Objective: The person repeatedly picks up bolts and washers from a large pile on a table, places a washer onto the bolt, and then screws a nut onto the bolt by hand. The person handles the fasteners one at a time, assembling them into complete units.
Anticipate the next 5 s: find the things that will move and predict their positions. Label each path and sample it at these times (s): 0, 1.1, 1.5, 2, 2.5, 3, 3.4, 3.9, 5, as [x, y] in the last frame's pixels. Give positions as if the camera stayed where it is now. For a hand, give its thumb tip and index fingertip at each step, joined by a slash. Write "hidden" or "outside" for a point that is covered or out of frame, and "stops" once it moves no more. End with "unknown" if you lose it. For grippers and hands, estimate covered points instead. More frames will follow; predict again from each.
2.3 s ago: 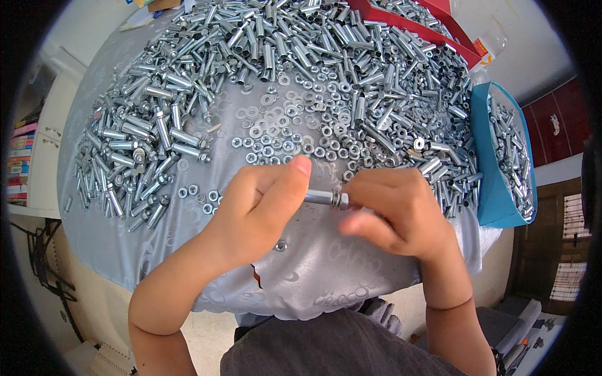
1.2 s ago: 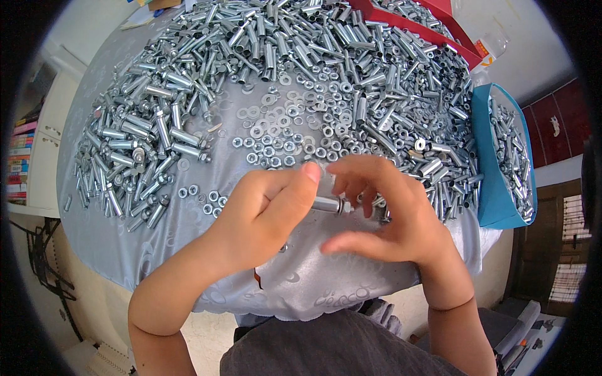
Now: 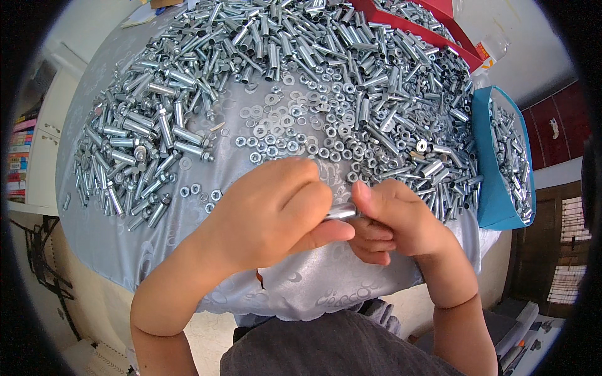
steel sleeve with bolt: [363, 110] [363, 110] [363, 110] [363, 110] hidden hidden hidden [371, 120] [328, 171]
left hand: [349, 236]/[309, 209] [87, 96]/[104, 106] [95, 83]/[106, 89] [257, 107]/[262, 138] [286, 128]/[289, 149] [291, 129]/[293, 149] [286, 126]/[291, 145] [302, 135]/[305, 133] [331, 194]/[324, 156]
right hand: [361, 178]/[393, 240] [433, 113]/[440, 153] [455, 102]/[464, 134] [382, 129]/[377, 105] [381, 136]/[368, 116] [379, 140]/[372, 129] [381, 131]/[370, 119] [379, 154]/[371, 126] [332, 200]/[336, 145]

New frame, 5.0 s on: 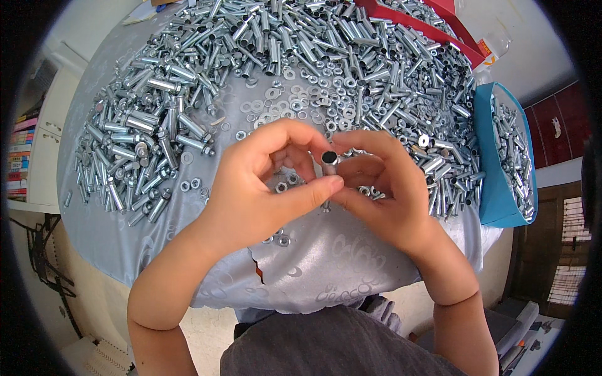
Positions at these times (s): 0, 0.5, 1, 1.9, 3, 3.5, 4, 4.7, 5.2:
steel sleeve with bolt: [329, 164] [334, 202] [336, 204] [329, 205] [312, 131] [322, 147] [332, 159] stops
left hand: [332, 189]/[325, 149] [329, 216]/[327, 196] [324, 216]/[321, 195] [317, 221]/[315, 196] [283, 131]/[287, 167] [297, 140]/[296, 175] [301, 142]/[287, 188] [307, 151]/[298, 189] [293, 128]/[283, 189]
right hand: [333, 194]/[337, 138] [384, 181]/[372, 150] [347, 215]/[348, 190] [344, 213]/[338, 197] [377, 152]/[387, 141] [374, 150]/[378, 144] [397, 151]/[392, 140] [368, 162]/[363, 148] [368, 178]/[360, 141]

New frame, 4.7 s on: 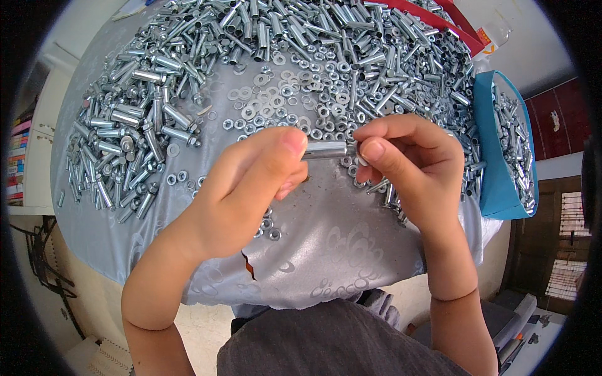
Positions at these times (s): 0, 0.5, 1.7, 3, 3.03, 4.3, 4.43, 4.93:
steel sleeve with bolt: [325, 149] [324, 146] [212, 69] [289, 137] [291, 137] [281, 128] [255, 106] [262, 112]
flat steel washer: [361, 153] [360, 146] [234, 51] [316, 138] [318, 138] [299, 132] [271, 106] [280, 112]
steel spring washer: hidden hidden hidden [343, 139] [343, 140] [312, 135] [282, 105] [288, 113]
left hand: [296, 136]/[287, 179] [279, 110]/[270, 179] [203, 65]/[189, 110] [270, 112]/[239, 160] [271, 110]/[240, 159] [265, 101]/[244, 150] [242, 81]/[216, 137] [249, 85]/[222, 138]
right hand: [363, 148]/[359, 134] [364, 166]/[355, 125] [322, 105]/[327, 96] [350, 139]/[346, 140] [350, 141]/[344, 141] [317, 170]/[326, 139] [314, 186]/[316, 160] [309, 181]/[314, 164]

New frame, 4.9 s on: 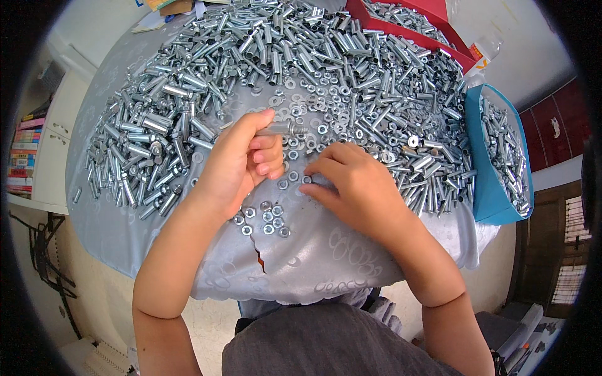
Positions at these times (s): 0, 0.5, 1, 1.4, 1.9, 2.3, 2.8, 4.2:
steel sleeve with bolt: [277, 129] [292, 139] [293, 142] [309, 153] [305, 152] [308, 155] [317, 167] [318, 165]
flat steel washer: [292, 129] [307, 141] [308, 146] [324, 155] [318, 156] [322, 160] [329, 172] hidden
steel spring washer: [297, 130] [311, 141] [312, 146] [332, 158] [321, 158] [325, 161] [333, 173] hidden
steel hex nut: [307, 180] [320, 152] [324, 150] [337, 160] [327, 160] [331, 163] [338, 175] hidden
left hand: [267, 107]/[244, 148] [280, 118]/[254, 156] [282, 116]/[253, 160] [297, 127]/[273, 169] [296, 125]/[273, 168] [296, 127]/[275, 169] [303, 138]/[286, 181] [311, 159]/[296, 178]
right hand: [314, 188]/[319, 173] [324, 166]/[325, 139] [330, 165]/[330, 138] [331, 166]/[338, 155] [327, 176]/[333, 157] [328, 183]/[330, 154] [326, 187]/[328, 154] [332, 169]/[337, 189]

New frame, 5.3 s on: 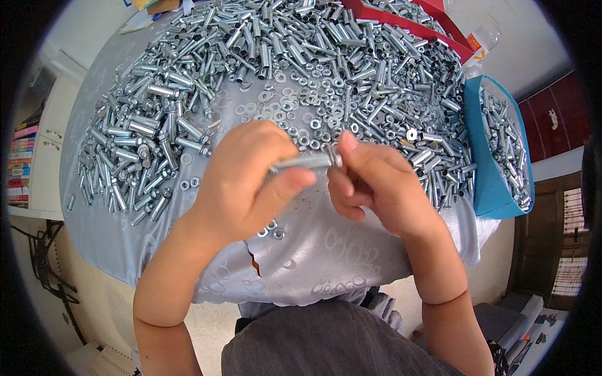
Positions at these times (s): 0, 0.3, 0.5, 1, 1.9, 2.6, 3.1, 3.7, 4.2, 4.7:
steel sleeve with bolt: [307, 162] [107, 81] hidden hidden hidden hidden hidden hidden hidden hidden
assembled sleeve anchor bolt: hidden hidden hidden hidden [392, 113] [413, 98] [267, 86] [103, 102] hidden hidden
left hand: [302, 174]/[285, 154] [108, 87]/[128, 85] [104, 86]/[126, 81] [257, 111]/[259, 121] [303, 182]/[299, 173] [314, 176]/[316, 132] [246, 101]/[260, 126] [98, 101]/[110, 89] [97, 100]/[131, 69] [103, 95]/[144, 57]
right hand: [349, 130]/[356, 188] [403, 97]/[393, 136] [408, 96]/[400, 131] [442, 82]/[431, 86] [403, 120]/[405, 113] [422, 99]/[420, 97] [422, 108]/[416, 84] [467, 90]/[456, 84] [466, 90]/[454, 84] [408, 135]/[407, 123]

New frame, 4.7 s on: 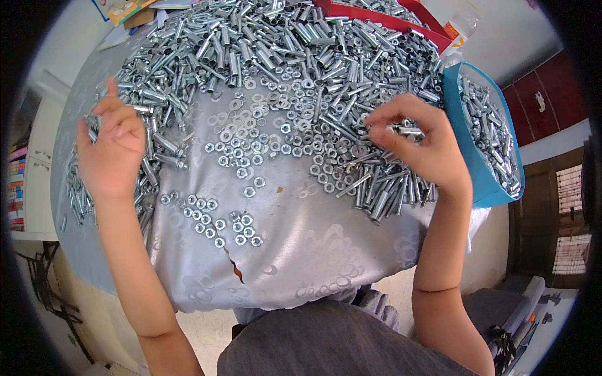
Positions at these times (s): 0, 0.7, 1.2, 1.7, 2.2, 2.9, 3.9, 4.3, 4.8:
threaded steel bolt: hidden hidden [361, 125] [280, 136] [288, 172] [282, 159] [296, 164] [277, 167] [211, 130]
hollow steel sleeve: hidden hidden [398, 121] [330, 149] [321, 141] [323, 144] [303, 164] [288, 167] [216, 128]
left hand: [83, 117]/[118, 77] [273, 189]/[263, 172] [289, 199]/[289, 173] [259, 160]/[259, 181] [267, 173]/[255, 196] [254, 157]/[251, 185] [278, 167]/[279, 196] [270, 161]/[269, 182] [195, 109]/[196, 169]
right hand: [381, 131]/[380, 119] [387, 134]/[390, 120] [367, 128]/[368, 118] [344, 132]/[309, 129] [334, 127]/[321, 117] [340, 131]/[321, 121] [303, 173]/[296, 152] [302, 177]/[290, 151] [316, 159]/[319, 149]

